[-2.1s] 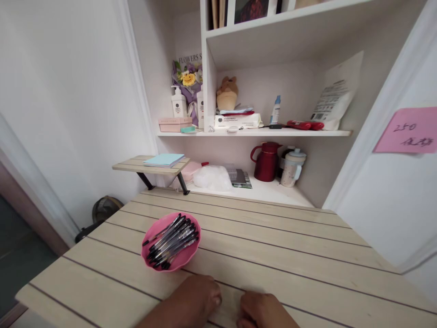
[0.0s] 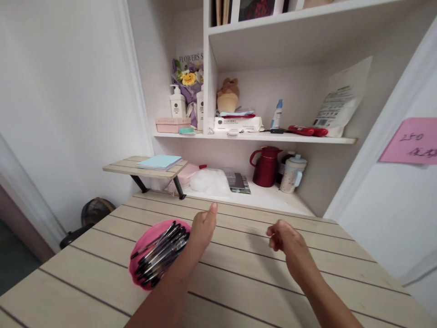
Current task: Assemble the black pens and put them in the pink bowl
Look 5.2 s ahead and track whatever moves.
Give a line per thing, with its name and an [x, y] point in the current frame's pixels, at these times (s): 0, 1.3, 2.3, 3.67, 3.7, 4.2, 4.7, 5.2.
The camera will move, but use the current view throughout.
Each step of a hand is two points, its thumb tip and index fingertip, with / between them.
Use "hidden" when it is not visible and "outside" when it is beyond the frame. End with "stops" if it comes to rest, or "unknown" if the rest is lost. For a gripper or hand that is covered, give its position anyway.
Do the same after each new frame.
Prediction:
black pen with clear barrel: hidden [199, 245] [256, 306] [254, 301] [255, 301] [257, 294] [260, 278] [338, 247]
black and clear pen cap: hidden hidden [258, 272] [268, 279] [270, 279] [278, 276] [275, 279] hidden
left hand: [216, 206]/[212, 227] [205, 245]/[203, 245] [265, 283]/[261, 283] [262, 280]/[261, 284] [262, 280]/[261, 284] [255, 274]/[253, 269] [248, 264]/[247, 255] [256, 269]/[255, 264]
right hand: [277, 224]/[274, 236] [255, 285]/[253, 293] [257, 256]/[260, 269] [260, 258]/[256, 263] [260, 257]/[257, 264] [266, 255]/[269, 258] [263, 277]/[267, 283] [340, 248]/[338, 248]

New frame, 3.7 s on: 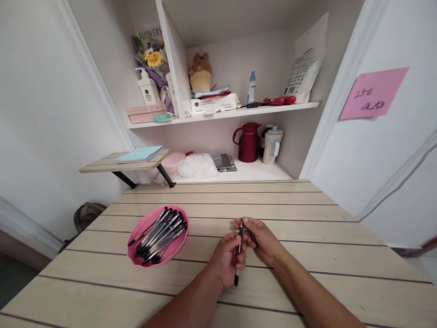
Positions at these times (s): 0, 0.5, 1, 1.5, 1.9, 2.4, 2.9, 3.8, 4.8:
black pen with clear barrel: [239, 254] [241, 249] [243, 236] [307, 201] stops
black and clear pen cap: [251, 235] [257, 232] [255, 234] hidden hidden hidden hidden [312, 197] [312, 197]
left hand: [244, 238]/[244, 241] [238, 234]/[238, 231] [233, 228]/[232, 222] [239, 231]/[239, 227] [241, 232]/[239, 228] stops
right hand: [241, 220]/[240, 227] [247, 218]/[250, 220] [246, 236]/[249, 239] [309, 201]/[308, 201] [309, 197]/[306, 197] [314, 192]/[316, 195] [311, 192]/[312, 196] [317, 186]/[319, 190] [322, 200]/[324, 205]

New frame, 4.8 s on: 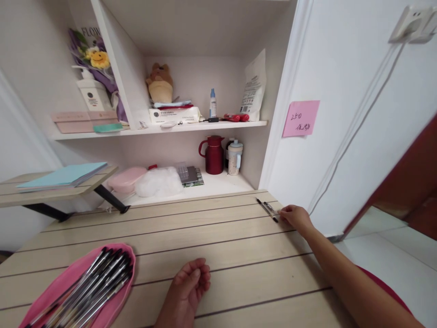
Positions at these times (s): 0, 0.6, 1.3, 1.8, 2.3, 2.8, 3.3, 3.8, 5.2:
black pen with clear barrel: hidden hidden hidden hidden hidden [71, 286] outside outside [197, 324]
black and clear pen cap: hidden hidden hidden hidden hidden [104, 253] [210, 283] [227, 257] [218, 277]
left hand: [202, 270]/[203, 263] [201, 271]/[203, 263] [202, 272]/[203, 264] [99, 273]/[107, 259] [91, 296]/[90, 284] [90, 281]/[98, 279] [215, 295]/[209, 300] [217, 314]/[222, 301] [208, 294]/[212, 292]
right hand: [278, 212]/[280, 216] [281, 217]/[277, 214] [289, 215]/[286, 214] [297, 246]/[295, 244] [274, 291]/[279, 294] [213, 302]/[218, 309] [208, 260]/[206, 280] [230, 241]/[228, 247] [207, 260]/[208, 268]

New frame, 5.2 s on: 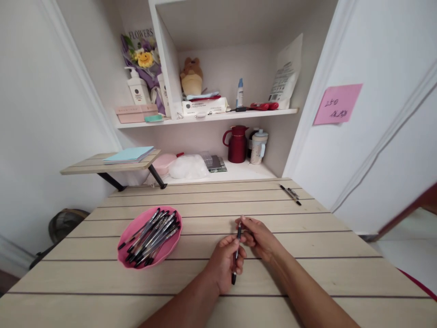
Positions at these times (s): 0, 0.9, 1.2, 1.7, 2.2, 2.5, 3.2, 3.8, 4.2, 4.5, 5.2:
black pen with clear barrel: [237, 252] [246, 250] [237, 238] [274, 198] [271, 191] [267, 191] stops
black and clear pen cap: [249, 232] [262, 216] [243, 236] [277, 199] hidden hidden hidden [273, 194] [272, 193] [277, 190] [278, 191]
left hand: [242, 240]/[244, 242] [241, 238]/[240, 235] [232, 230]/[232, 224] [230, 231]/[235, 227] [232, 230]/[236, 229] [233, 232]/[236, 229] stops
right hand: [240, 219]/[240, 226] [249, 213]/[253, 219] [235, 240]/[239, 241] [276, 203]/[276, 203] [274, 196]/[274, 195] [278, 191]/[280, 195] [273, 188]/[275, 188] [279, 185]/[279, 186] [277, 193]/[276, 193] [281, 191]/[281, 192] [286, 198]/[286, 200]

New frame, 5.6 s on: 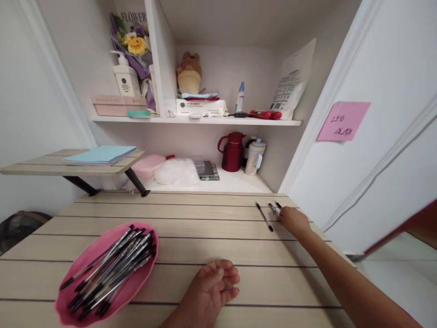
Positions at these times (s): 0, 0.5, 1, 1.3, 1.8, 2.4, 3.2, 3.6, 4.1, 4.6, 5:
black pen with clear barrel: [264, 217] [264, 217] [264, 217] [269, 216] [273, 214] [274, 214] [275, 214] [274, 218] stops
left hand: [224, 269]/[228, 266] [223, 269]/[227, 267] [225, 270]/[228, 268] [224, 270]/[228, 268] [224, 270]/[228, 268] [224, 270]/[229, 268] [224, 271]/[229, 267] [226, 274]/[231, 269] [130, 256]/[131, 255] [118, 259]/[116, 260] [219, 285]/[217, 281]
right hand: [280, 219]/[282, 220] [280, 218]/[283, 223] [269, 221]/[276, 227] [274, 225]/[277, 229] [278, 222]/[281, 228] [280, 223]/[282, 227] [277, 222]/[282, 227] [280, 236]/[286, 240] [280, 283]/[284, 294] [232, 296]/[239, 309] [214, 264]/[209, 274]

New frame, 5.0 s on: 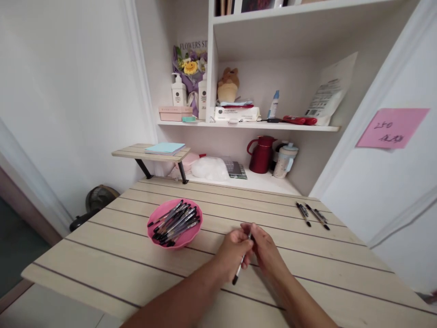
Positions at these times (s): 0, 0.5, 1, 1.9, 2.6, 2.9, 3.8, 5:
black pen with clear barrel: [242, 259] [252, 261] [253, 261] [257, 261] [253, 259] stops
black and clear pen cap: [249, 236] [260, 240] [262, 241] [282, 231] [269, 232] [269, 239] [269, 232] [315, 220]
left hand: [254, 241]/[251, 242] [264, 248]/[267, 244] [267, 249]/[270, 246] [264, 248]/[267, 249] [262, 244]/[260, 247] [261, 244]/[260, 246] [261, 243]/[261, 247] [260, 243]/[264, 246]
right hand: [251, 226]/[245, 235] [259, 224]/[259, 238] [261, 225]/[259, 238] [280, 220]/[278, 222] [260, 229]/[259, 236] [261, 228]/[258, 233] [259, 230]/[260, 233] [309, 220]/[313, 223]

